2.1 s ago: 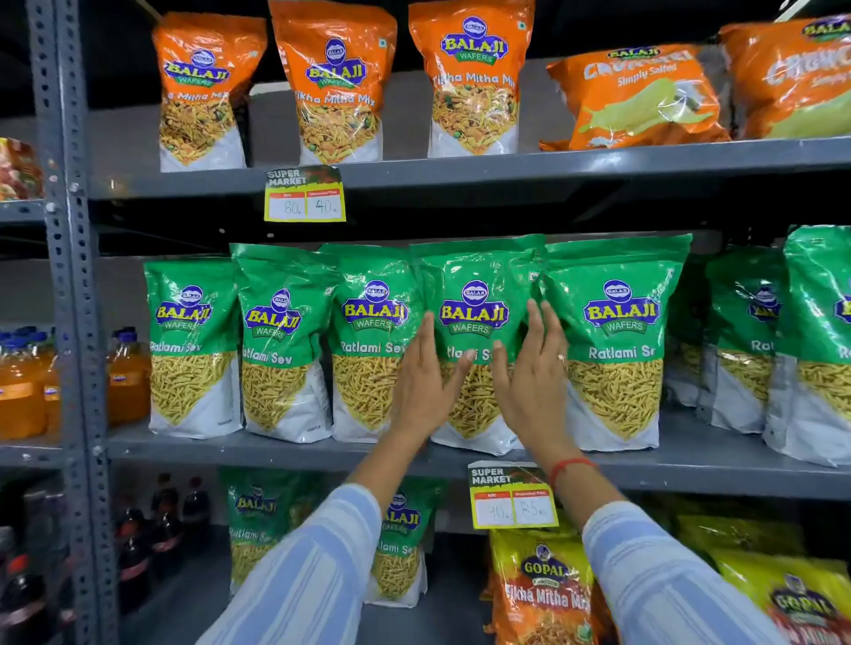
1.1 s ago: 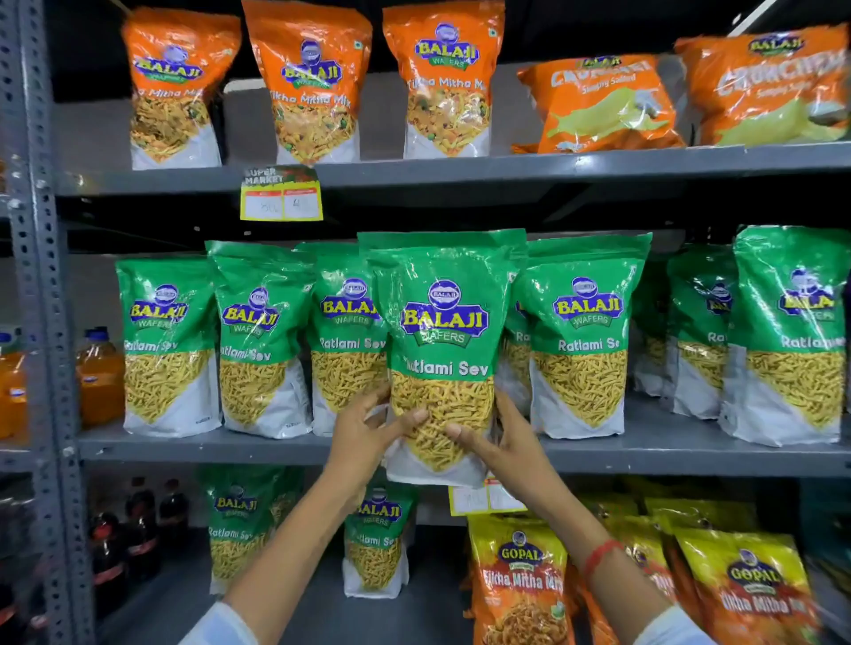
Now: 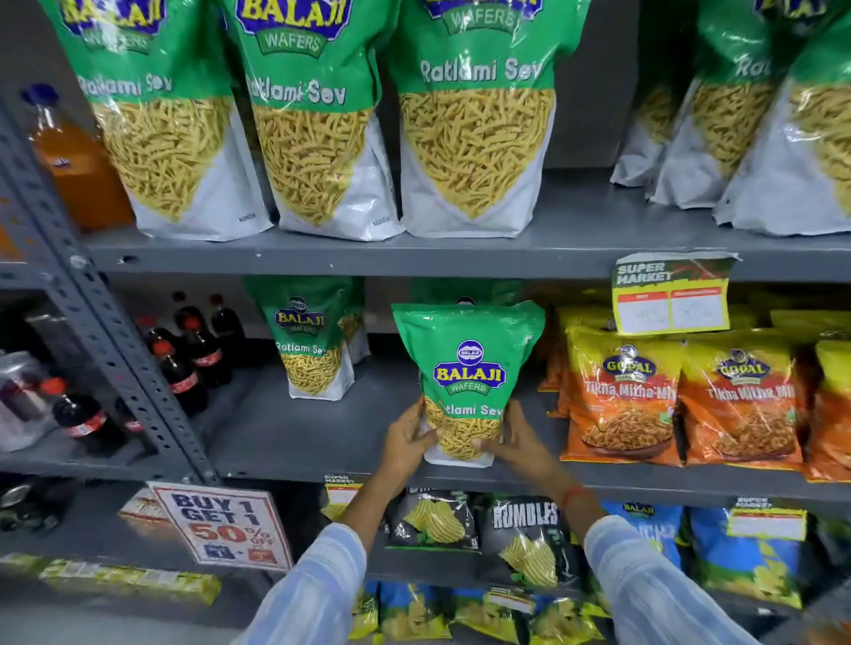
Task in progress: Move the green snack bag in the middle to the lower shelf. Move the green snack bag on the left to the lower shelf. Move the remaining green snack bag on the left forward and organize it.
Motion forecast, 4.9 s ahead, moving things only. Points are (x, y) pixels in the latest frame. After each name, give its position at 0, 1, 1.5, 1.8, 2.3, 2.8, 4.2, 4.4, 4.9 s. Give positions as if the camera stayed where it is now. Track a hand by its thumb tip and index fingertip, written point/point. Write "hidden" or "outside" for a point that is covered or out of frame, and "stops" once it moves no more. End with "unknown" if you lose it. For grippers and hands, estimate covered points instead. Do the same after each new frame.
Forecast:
green Balaji Ratlami Sev bag: (316, 106) (316, 106) (312, 59) (278, 63) (236, 277) (283, 371) (247, 360) stops
green Balaji Ratlami Sev bag: (166, 106) (166, 106) (166, 106) (166, 106) (166, 106) (166, 106) (153, 75) (171, 90) (182, 91)
left hand: (441, 439)/(430, 396) (359, 202)/(308, 143) (292, 130)/(275, 126) (238, 156)/(241, 135) (190, 385)/(177, 329) (262, 439)/(253, 408) (130, 111)/(52, 79) (117, 111)/(125, 116) (97, 104)/(188, 131)
right hand: (468, 445)/(490, 405) (458, 207)/(468, 182) (307, 130)/(379, 115) (303, 155)/(352, 121) (235, 367)/(275, 325) (287, 421)/(286, 393) (175, 95)/(244, 72) (137, 142)/(252, 104) (156, 186)/(230, 125)

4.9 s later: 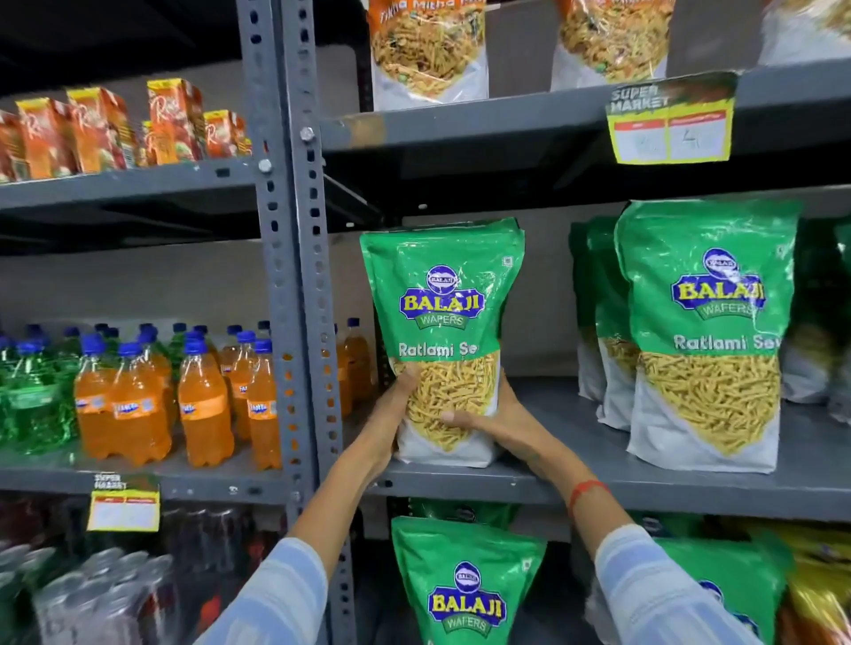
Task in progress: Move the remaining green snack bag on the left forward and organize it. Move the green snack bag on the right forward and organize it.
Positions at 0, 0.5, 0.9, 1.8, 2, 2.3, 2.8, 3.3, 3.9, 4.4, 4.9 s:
green Balaji Ratlami Sev bag: (709, 335) (709, 335) (709, 335) (709, 335) (702, 330) (704, 332) (712, 329) (700, 329) (685, 331) stops
left hand: (431, 369)/(443, 371) (452, 393)/(438, 367) (444, 394)/(438, 368) (673, 390)/(596, 335) (688, 385)/(600, 349) (758, 409)/(672, 372) (743, 417)/(676, 383) (726, 421)/(677, 391) (767, 417)/(657, 340) outside outside
right hand: (435, 421)/(466, 362) (453, 423)/(472, 370) (456, 423)/(473, 375) (711, 381)/(717, 342) (736, 373)/(747, 340) (714, 420)/(698, 358) (752, 415)/(709, 361) (724, 433)/(697, 374) (791, 362)/(787, 343) outside outside

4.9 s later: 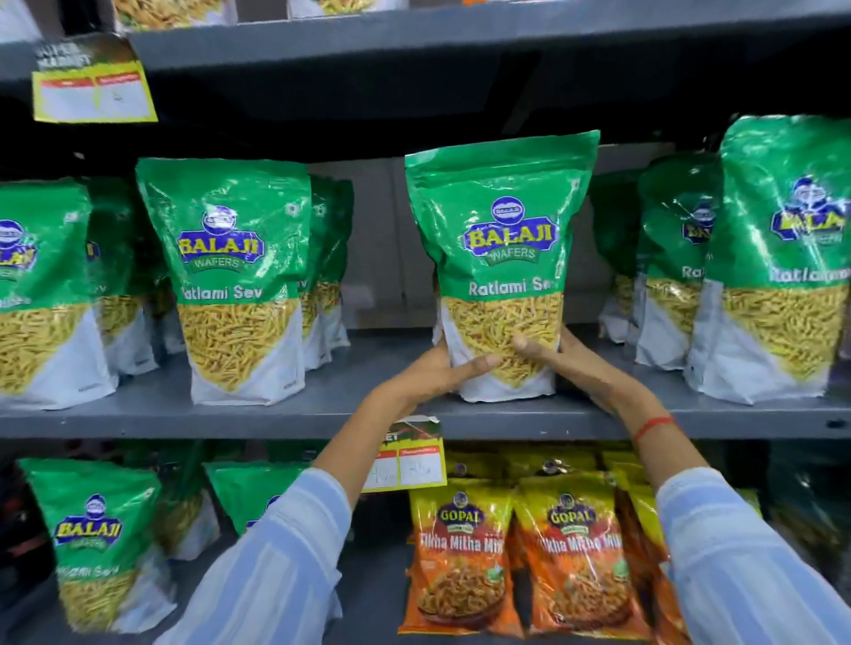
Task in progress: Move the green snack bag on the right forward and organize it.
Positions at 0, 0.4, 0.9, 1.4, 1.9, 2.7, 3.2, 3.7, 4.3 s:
green Balaji Ratlami Sev bag: (782, 261) (782, 261) (782, 261) (782, 261) (782, 261) (782, 261) (782, 261) (770, 262) (749, 265)
left hand: (503, 357)/(486, 330) (490, 357)/(484, 338) (487, 361)/(482, 346) (412, 284)/(464, 301) (433, 287)/(466, 297) (427, 293)/(456, 298) (528, 278)/(450, 243) (817, 292)/(644, 289) (763, 284)/(682, 287)
right hand: (507, 346)/(509, 312) (516, 353)/(517, 318) (516, 350)/(515, 313) (571, 282)/(514, 304) (551, 286)/(501, 297) (550, 290)/(504, 300) (613, 282)/(596, 273) outside/(799, 294) (847, 275)/(757, 284)

